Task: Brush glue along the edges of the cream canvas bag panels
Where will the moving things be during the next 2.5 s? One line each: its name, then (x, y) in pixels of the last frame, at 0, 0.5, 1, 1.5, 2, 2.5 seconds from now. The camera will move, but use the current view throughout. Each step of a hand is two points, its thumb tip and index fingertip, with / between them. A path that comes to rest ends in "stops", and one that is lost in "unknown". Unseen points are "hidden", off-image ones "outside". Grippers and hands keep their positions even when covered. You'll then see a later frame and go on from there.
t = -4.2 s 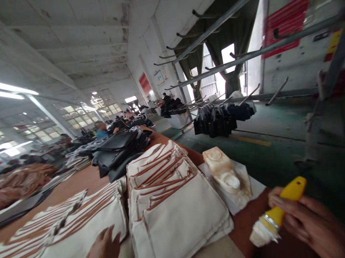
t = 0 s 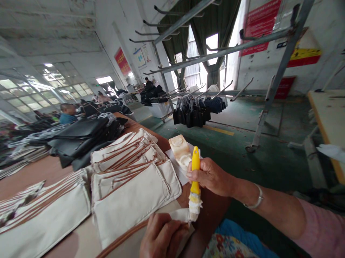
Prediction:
yellow-handled glue brush: (195, 185) (204, 166) (236, 152) (199, 178) (169, 179) (168, 185)
cream canvas bag panel: hidden (154, 240) (136, 225) (144, 230) (157, 235) (169, 234)
right hand: (185, 176)/(193, 184) (205, 152)/(207, 160) (238, 139)/(236, 145) (199, 166)/(202, 175) (165, 171)/(169, 179) (165, 176)/(172, 184)

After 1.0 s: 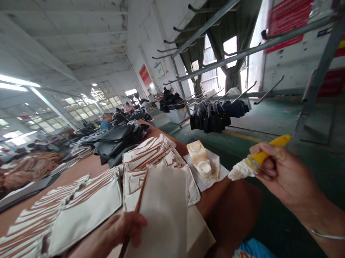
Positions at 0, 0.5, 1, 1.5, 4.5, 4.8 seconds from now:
yellow-handled glue brush: (258, 158) (218, 182) (189, 180) (189, 185) hidden (218, 185)
cream canvas bag panel: (163, 214) (167, 225) (180, 229) (190, 230) (104, 197) (104, 197)
cream canvas bag panel: (132, 202) (132, 202) (132, 202) (132, 202) (132, 202) (149, 164)
left hand: (136, 217)/(143, 234) (160, 196)/(158, 204) (174, 207)/(174, 211) (185, 216)/(183, 221) (148, 175)/(149, 175) (167, 170)/(168, 171)
right hand: (259, 146)/(257, 152) (218, 170)/(222, 180) (186, 172)/(190, 180) (187, 176)/(192, 184) unknown

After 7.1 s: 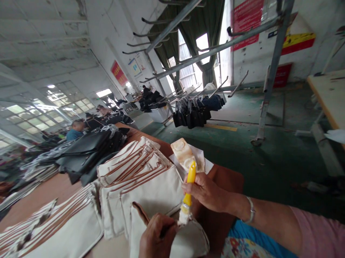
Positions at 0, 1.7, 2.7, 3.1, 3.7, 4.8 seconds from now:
yellow-handled glue brush: (189, 193) (193, 154) (180, 190) (183, 189) (183, 197) (198, 193)
cream canvas bag panel: (174, 238) hidden (165, 246) (170, 246) outside outside
right hand: (182, 185)/(188, 193) (189, 157)/(190, 161) (174, 186)/(179, 191) (177, 185)/(183, 192) (177, 187)/(184, 194) (195, 181)/(207, 193)

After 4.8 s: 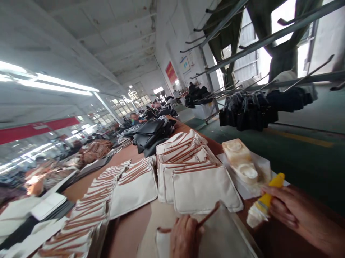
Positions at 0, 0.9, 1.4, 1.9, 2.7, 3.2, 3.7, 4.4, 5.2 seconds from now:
yellow-handled glue brush: (266, 201) (282, 196) (291, 193) (311, 200) (323, 200) (314, 194) (282, 178) (288, 174) (276, 192)
cream canvas bag panel: (213, 238) (140, 183) (158, 174) stops
cream canvas bag panel: (205, 190) (205, 190) (205, 190) (205, 190) (203, 189) (204, 188) (238, 216) (252, 229) (243, 234)
left hand: (199, 226)/(195, 230) (147, 167)/(147, 165) (212, 167)/(210, 165) (217, 172)/(216, 172) (216, 174)/(214, 170) (225, 174)/(221, 172) (239, 190)/(235, 193) (251, 210)/(248, 213) (244, 214)/(237, 216)

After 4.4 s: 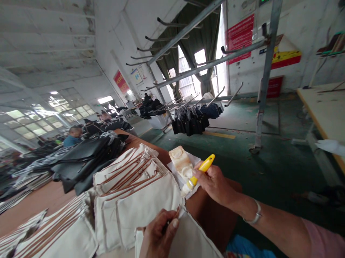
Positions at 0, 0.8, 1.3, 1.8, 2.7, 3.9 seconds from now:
yellow-handled glue brush: (197, 176) (193, 193) (225, 160) (214, 173) (187, 187) (191, 199)
cream canvas bag panel: (183, 238) (180, 247) (160, 225) (171, 243) (182, 242) (183, 249)
left hand: (180, 219)/(181, 222) (178, 225)/(175, 230) (129, 202)/(129, 202) (141, 229)/(142, 229) (172, 216)/(174, 216) (179, 234)/(182, 237)
right hand: (193, 171)/(194, 177) (187, 184)/(192, 188) (225, 153)/(226, 160) (214, 166)/(217, 171) (183, 180)/(190, 188) (186, 193)/(189, 197)

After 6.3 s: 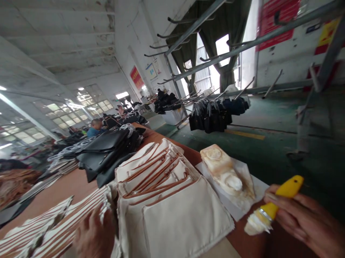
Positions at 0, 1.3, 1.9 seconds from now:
yellow-handled glue brush: (273, 206) (252, 170) (277, 181)
cream canvas bag panel: (186, 219) (214, 243) outside
left hand: (111, 212)/(106, 205) (209, 222)/(206, 234) outside/(223, 253)
right hand: (271, 194)/(283, 215) (251, 177)/(248, 179) (274, 178)/(269, 182)

